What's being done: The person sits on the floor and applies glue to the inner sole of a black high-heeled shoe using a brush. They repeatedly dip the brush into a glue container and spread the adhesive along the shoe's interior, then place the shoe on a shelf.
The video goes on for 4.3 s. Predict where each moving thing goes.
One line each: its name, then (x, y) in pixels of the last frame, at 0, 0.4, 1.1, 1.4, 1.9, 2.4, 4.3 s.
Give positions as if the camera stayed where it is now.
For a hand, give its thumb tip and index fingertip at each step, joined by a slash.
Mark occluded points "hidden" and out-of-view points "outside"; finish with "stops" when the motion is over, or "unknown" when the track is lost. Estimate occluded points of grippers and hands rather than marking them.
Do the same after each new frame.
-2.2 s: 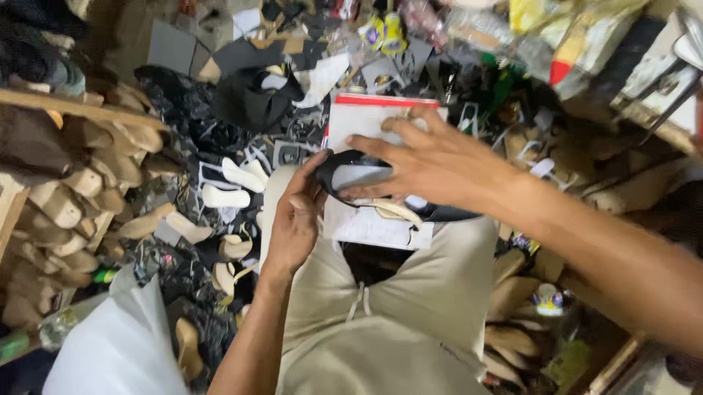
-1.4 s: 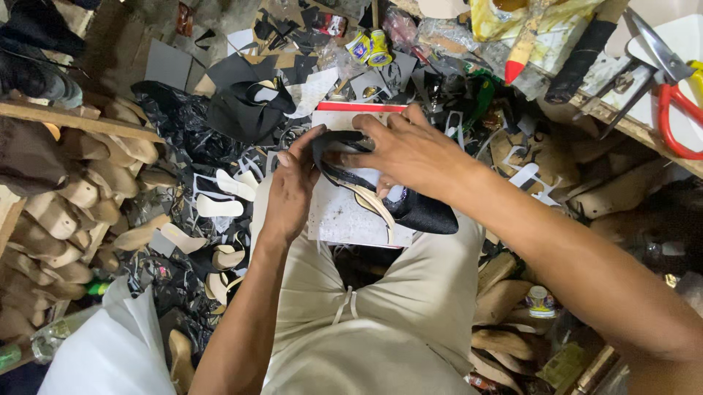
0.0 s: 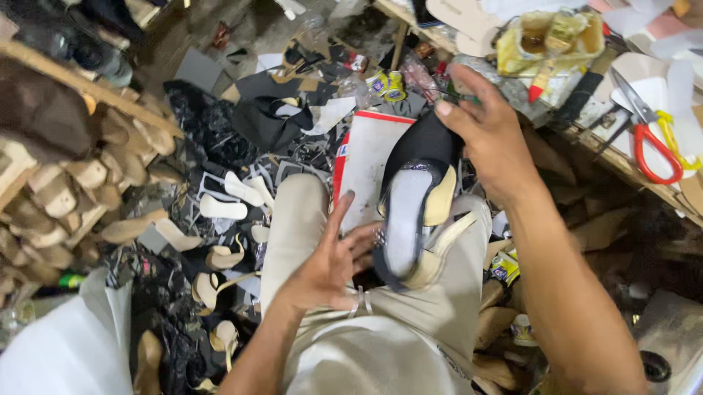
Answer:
black high-heeled shoe: (418, 197) (344, 172) (291, 157) (289, 165) (442, 114) (499, 86) hidden
left hand: (369, 285)/(353, 193) (344, 185)/(333, 165) (309, 185)/(270, 163) (293, 180)/(276, 166) (389, 127)/(409, 113) (442, 199)/(437, 128) unknown
right hand: (439, 115)/(448, 78) (415, 119)/(423, 78) (333, 232)/(361, 176) (319, 244)/(353, 165) (428, 206)/(526, 163) (442, 183)/(520, 137) (469, 217)/(472, 201)

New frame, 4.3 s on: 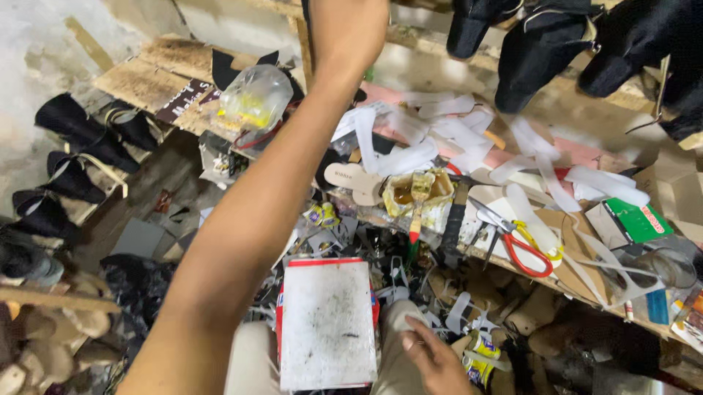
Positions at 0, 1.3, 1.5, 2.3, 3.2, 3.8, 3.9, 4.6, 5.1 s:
black high-heeled shoe: (330, 330) (330, 330) (330, 330) (330, 330) (330, 317) (305, 299) (311, 300) (297, 286) (300, 288)
red-tipped wooden glue brush: (418, 206) (474, 176) (437, 179) (495, 179) (444, 226) (471, 220) (480, 206) (462, 209) (406, 272)
right hand: (408, 340)/(409, 320) (459, 183)/(462, 177) (433, 188)/(448, 185) (498, 175)/(493, 177) (457, 211)/(443, 208) (462, 217)/(463, 214) (465, 199)/(473, 196) (459, 202)/(460, 205) (391, 274)/(399, 262)

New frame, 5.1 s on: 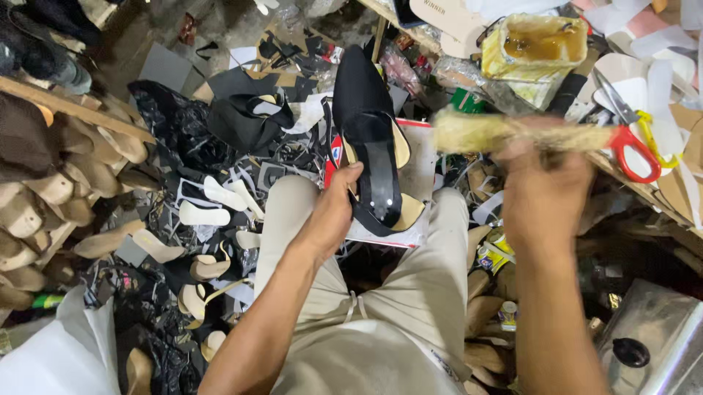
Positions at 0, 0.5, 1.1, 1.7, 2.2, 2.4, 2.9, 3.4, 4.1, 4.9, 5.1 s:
black high-heeled shoe: (369, 140) (382, 147) (375, 148) (368, 156) (360, 153) (366, 158) (374, 168) (368, 169) (373, 174) (380, 188) (374, 179)
red-tipped wooden glue brush: (529, 135) (415, 162) (425, 166) (410, 185) (402, 212) (408, 184) (404, 181) (423, 182) (405, 210) outside (631, 31)
left hand: (355, 165)/(386, 173) (361, 179)/(384, 177) (352, 180)/(376, 173) (343, 186)/(371, 192) (340, 189)/(360, 186) (345, 196)/(361, 184) (353, 208)/(356, 172) (336, 192)/(363, 189) (335, 186)/(354, 185) (349, 239)/(326, 186) (332, 201)/(314, 162)
right hand: (509, 134)/(519, 122) (400, 169)/(405, 147) (401, 186)/(404, 170) (387, 201)/(392, 188) (385, 214)/(386, 203) (394, 195)/(398, 182) (387, 188)/(393, 179) (397, 196)/(402, 185) (401, 223)/(399, 208) (601, 11)/(614, 16) (617, 33)/(619, 40)

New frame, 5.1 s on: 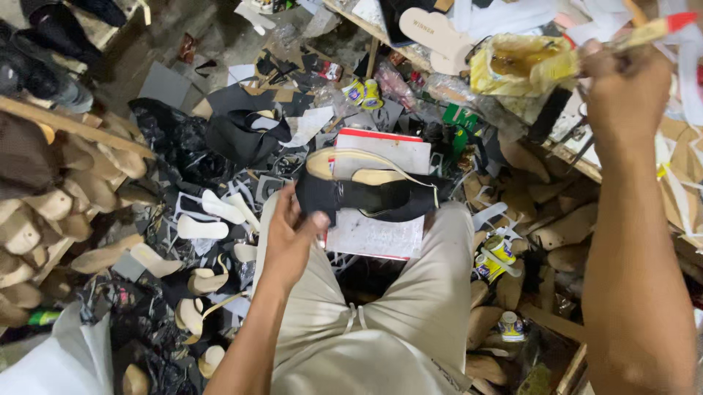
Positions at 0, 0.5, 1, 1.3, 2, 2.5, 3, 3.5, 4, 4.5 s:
black high-heeled shoe: (368, 193) (359, 202) (373, 210) (380, 224) (361, 250) (356, 249) (354, 257) (343, 170) (352, 203) (367, 194)
red-tipped wooden glue brush: (610, 49) (616, 132) (443, 185) (437, 181) (412, 223) (389, 251) (402, 217) (495, 232) (478, 220) (503, 220)
left hand: (327, 215)/(309, 177) (303, 142)/(346, 145) (318, 150)/(361, 143) (338, 158)/(362, 138) (334, 162)/(369, 166) (326, 164)/(357, 165) (330, 171)/(359, 173) (290, 179)/(301, 155) (345, 256)/(326, 226) (320, 224)/(306, 186)
right hand: (596, 51)/(599, 58) (592, 133)/(591, 122) (410, 188)/(421, 181) (403, 184)/(413, 169) (401, 228)/(394, 206) (395, 257)/(378, 232) (385, 228)/(380, 204) (451, 230)/(460, 215) (453, 214)/(459, 206) (473, 212)/(480, 206)

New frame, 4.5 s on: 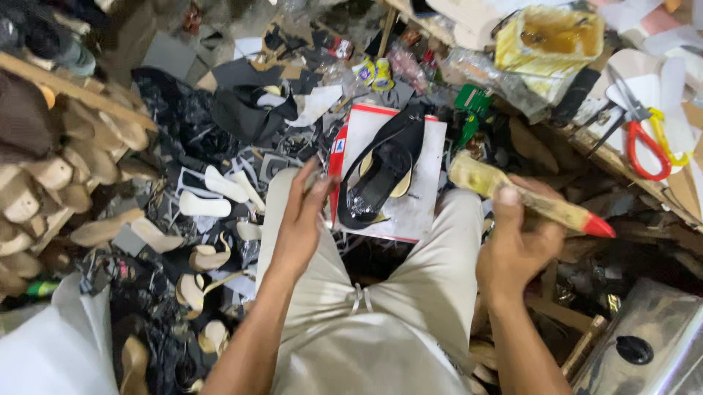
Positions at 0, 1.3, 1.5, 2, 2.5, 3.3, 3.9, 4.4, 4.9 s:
black high-heeled shoe: (382, 170) (379, 171) (380, 169) (381, 166) (390, 150) (388, 171) (388, 171) (386, 167) (385, 165)
red-tipped wooden glue brush: (529, 197) (404, 148) (416, 156) (387, 188) (363, 216) (430, 166) (433, 153) (440, 155) outside
left hand: (334, 199)/(320, 159) (365, 229)/(328, 184) (363, 230)/(327, 186) (365, 229)/(327, 188) (366, 227)/(325, 189) (367, 236)/(336, 201) (363, 235)/(338, 190) (369, 229)/(343, 184) (370, 222)/(335, 181)
right hand: (499, 188)/(505, 183) (390, 158)/(390, 149) (403, 163)/(406, 159) (378, 201)/(377, 191) (384, 213)/(372, 212) (409, 176)/(409, 162) (414, 159)/(417, 154) (413, 160)/(417, 155) (574, 35)/(592, 13)

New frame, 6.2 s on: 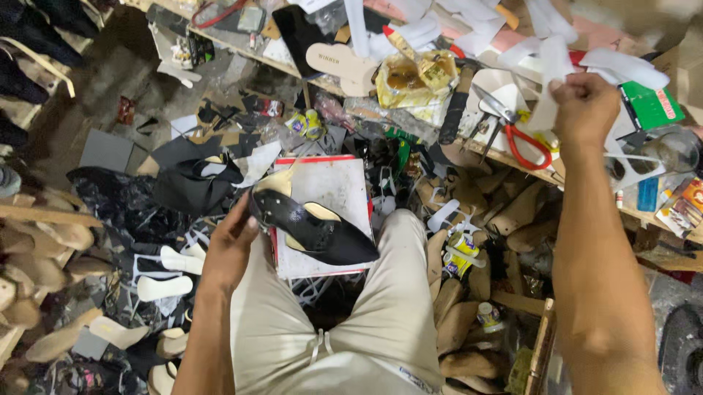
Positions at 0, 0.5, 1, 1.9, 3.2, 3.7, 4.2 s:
black high-heeled shoe: (312, 226) (314, 228) (290, 227) (307, 231) (309, 229) (311, 234) (314, 235)
white foam insole pad: (549, 86) (380, 143) (308, 236) (291, 219) (292, 217) (297, 231) (310, 246)
left hand: (256, 221)/(250, 194) (259, 226)/(251, 190) (281, 233)/(246, 188) (271, 200)/(257, 183) (274, 200)/(263, 186) (278, 249)/(252, 207) (314, 289)/(281, 264)
right hand: (556, 85)/(566, 80) (392, 156)/(397, 153) (311, 242)/(307, 229) (307, 233)/(306, 187) (306, 241)/(315, 205) (366, 228)/(372, 224) (324, 235)/(327, 220)

